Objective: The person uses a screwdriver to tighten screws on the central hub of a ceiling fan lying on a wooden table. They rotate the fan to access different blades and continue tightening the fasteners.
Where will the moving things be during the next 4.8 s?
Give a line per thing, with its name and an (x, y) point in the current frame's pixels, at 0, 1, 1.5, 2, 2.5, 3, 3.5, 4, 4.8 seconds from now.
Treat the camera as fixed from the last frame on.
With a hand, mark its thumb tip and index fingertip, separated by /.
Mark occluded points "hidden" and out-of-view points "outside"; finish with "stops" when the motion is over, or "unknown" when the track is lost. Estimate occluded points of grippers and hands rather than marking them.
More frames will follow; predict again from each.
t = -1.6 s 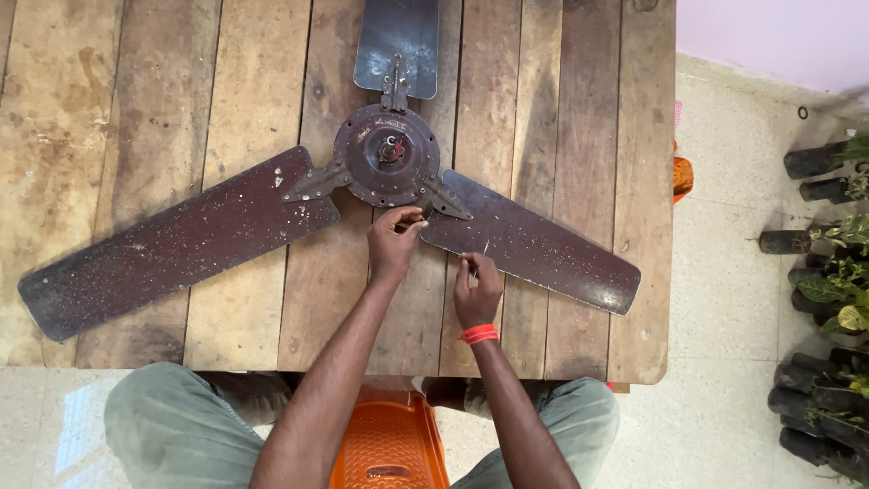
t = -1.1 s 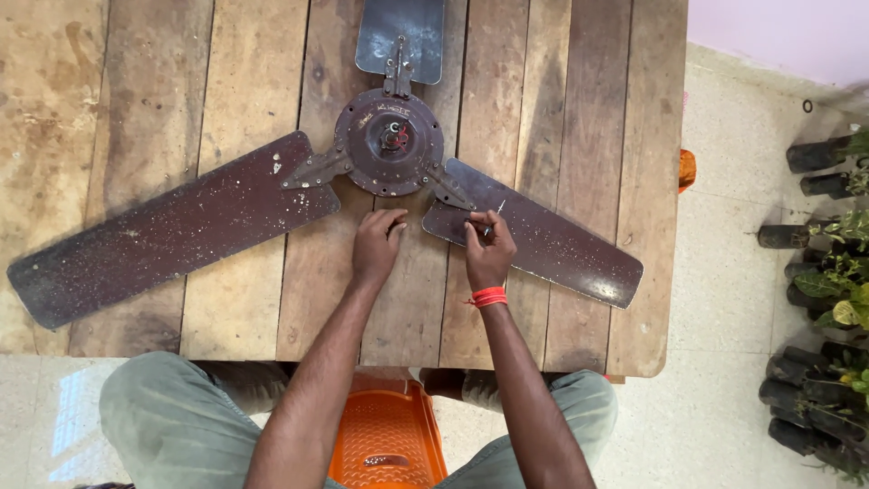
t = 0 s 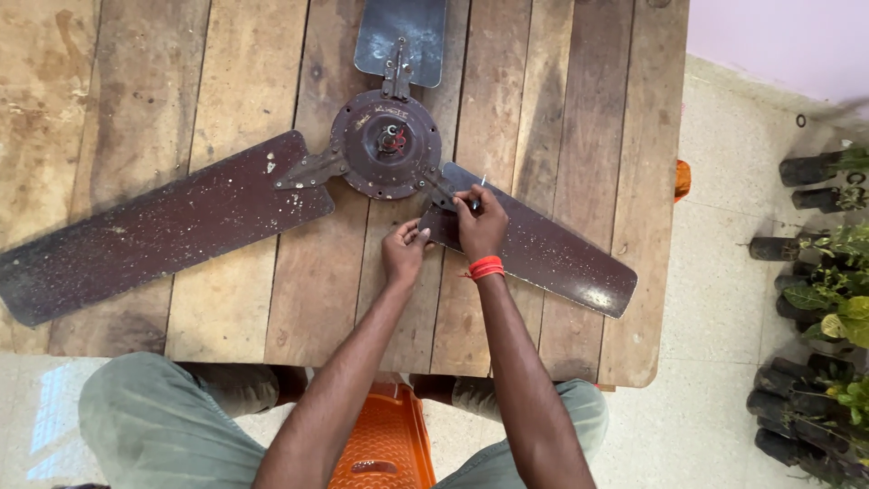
small screwdriver: (478, 197) (476, 200) (431, 280) (437, 257) stops
left hand: (427, 230)/(425, 221) (429, 226)/(424, 213) (390, 232)/(383, 221) (402, 223)/(402, 216) (444, 193)/(450, 191) (445, 194)/(446, 195) (442, 195)/(443, 198) (443, 196)/(444, 198) (431, 207)/(440, 197)
right hand: (458, 198)/(468, 188) (459, 193)/(469, 187) (423, 272)/(425, 266) (421, 263)/(429, 252) stops

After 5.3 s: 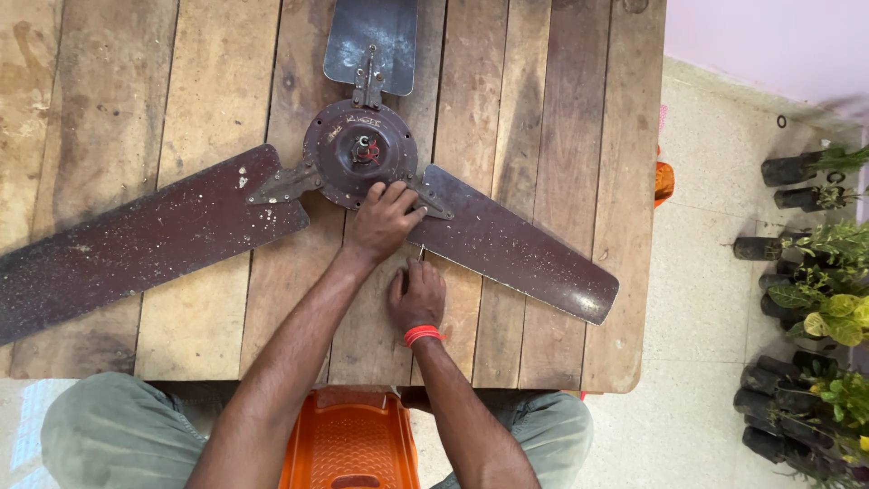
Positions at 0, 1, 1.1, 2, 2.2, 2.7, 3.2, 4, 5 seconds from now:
small screwdriver: (420, 264) (422, 264) (422, 264) (424, 261) (424, 260) (424, 261) (423, 263) (430, 261) (435, 183)
left hand: (412, 215)/(420, 207) (418, 218)/(414, 212) (424, 213)/(419, 207) (427, 204)/(421, 206) (427, 205)/(422, 206) (405, 212)/(404, 215) (367, 250)/(349, 224) (372, 239)/(339, 204) (374, 239)/(342, 206)
right hand: (400, 273)/(409, 259) (401, 276)/(411, 259) (401, 277)/(411, 261) (398, 279)/(412, 261) (398, 278)/(411, 264) (403, 273)/(412, 257) (403, 273)/(412, 259) (424, 255)/(428, 245) (422, 178)/(428, 175)

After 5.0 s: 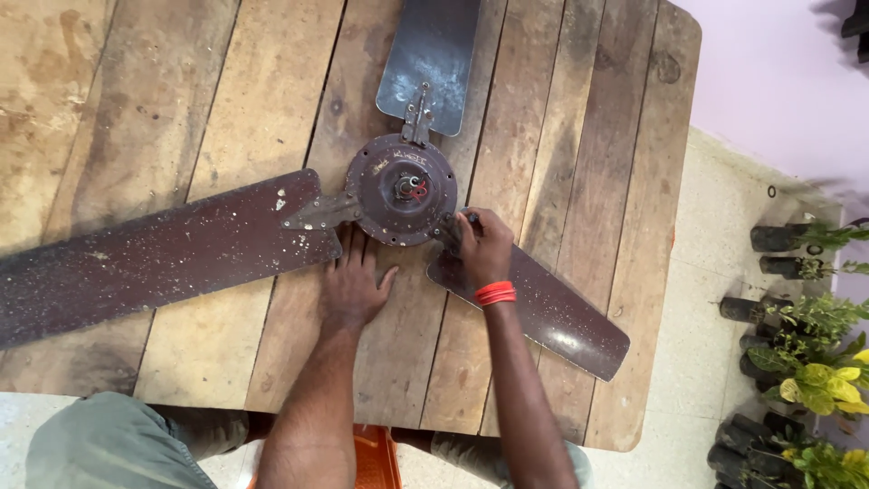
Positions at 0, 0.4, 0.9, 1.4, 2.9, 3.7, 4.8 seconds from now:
small screwdriver: (470, 221) (471, 205) (464, 208) (457, 207) (464, 225) (458, 220) (449, 211)
left hand: (396, 269)/(366, 231) (397, 270)/(367, 229) (393, 269)/(363, 237) (407, 275)/(393, 227) (406, 267)/(397, 220) (407, 263)/(398, 217) (407, 252)/(398, 205)

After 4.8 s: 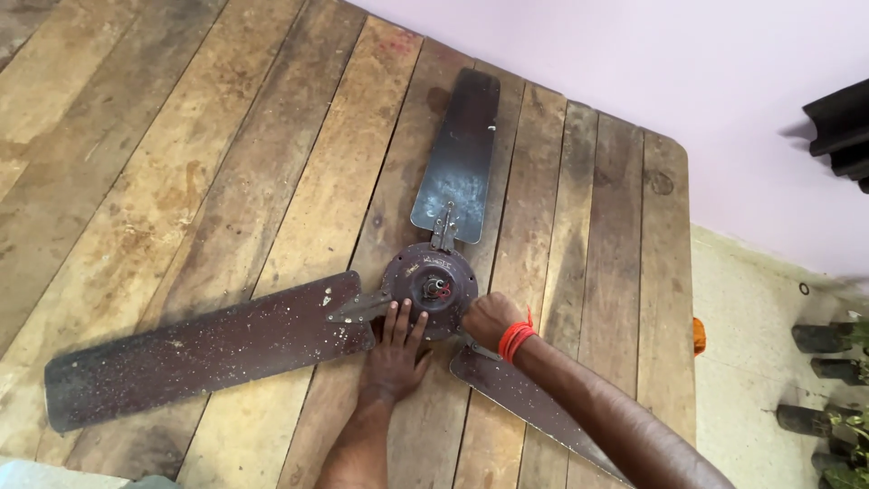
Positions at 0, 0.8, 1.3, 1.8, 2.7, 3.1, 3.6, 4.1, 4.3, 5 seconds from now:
small screwdriver: (468, 315) (478, 310) (479, 367) (490, 354) (470, 335) (471, 337) (470, 337) (469, 333) (467, 339) (470, 341)
right hand: (481, 325)/(486, 329) (478, 318)/(479, 320) (470, 357)/(470, 352) (484, 347)/(478, 345) (461, 334)/(469, 324) (460, 333)/(469, 323) (458, 330)/(467, 322) (463, 336)/(469, 325) (461, 337)/(466, 331) (465, 336)/(468, 332)

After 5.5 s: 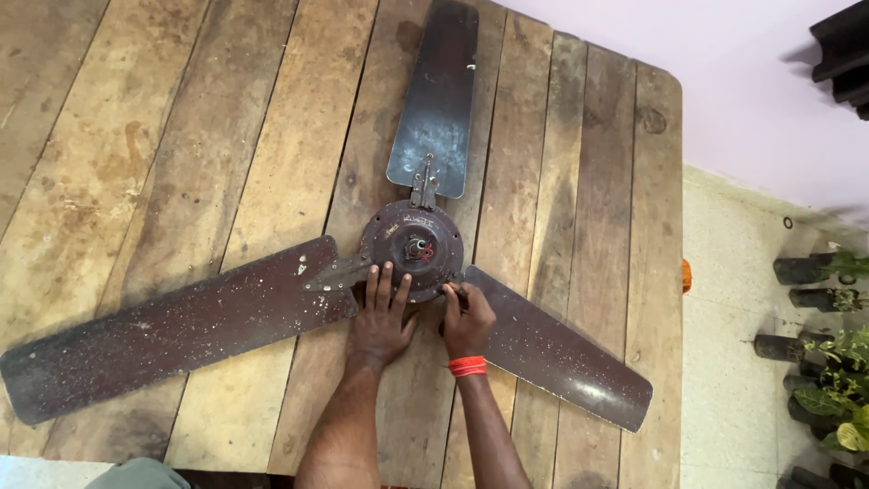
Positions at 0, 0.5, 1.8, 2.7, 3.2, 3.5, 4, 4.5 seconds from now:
small screwdriver: (458, 292) (467, 204) (455, 206) (454, 200) (456, 204) (455, 202) (456, 199) (447, 195)
right hand: (448, 287)/(458, 284) (461, 205)/(480, 186) (445, 204)/(458, 186) (444, 198)/(461, 178) (446, 201)/(459, 183) (445, 201)/(461, 181) (443, 196)/(453, 191) (436, 194)/(452, 178)

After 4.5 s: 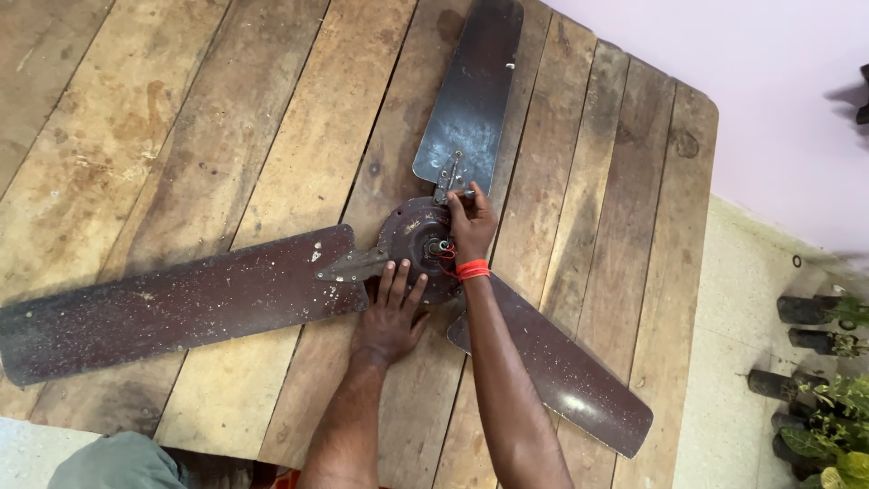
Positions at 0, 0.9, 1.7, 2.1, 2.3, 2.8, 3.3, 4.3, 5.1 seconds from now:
left hand: (429, 317)/(423, 273) (431, 292)/(405, 242) (450, 249)/(410, 205) (448, 252)/(415, 206) stops
right hand: (453, 193)/(471, 178) (448, 196)/(462, 181) (451, 196)/(463, 180) (449, 196)/(453, 187) (447, 196)/(452, 187) (449, 202)/(454, 187) (442, 202)/(446, 201) (446, 199)/(454, 192) (447, 199)/(454, 189)

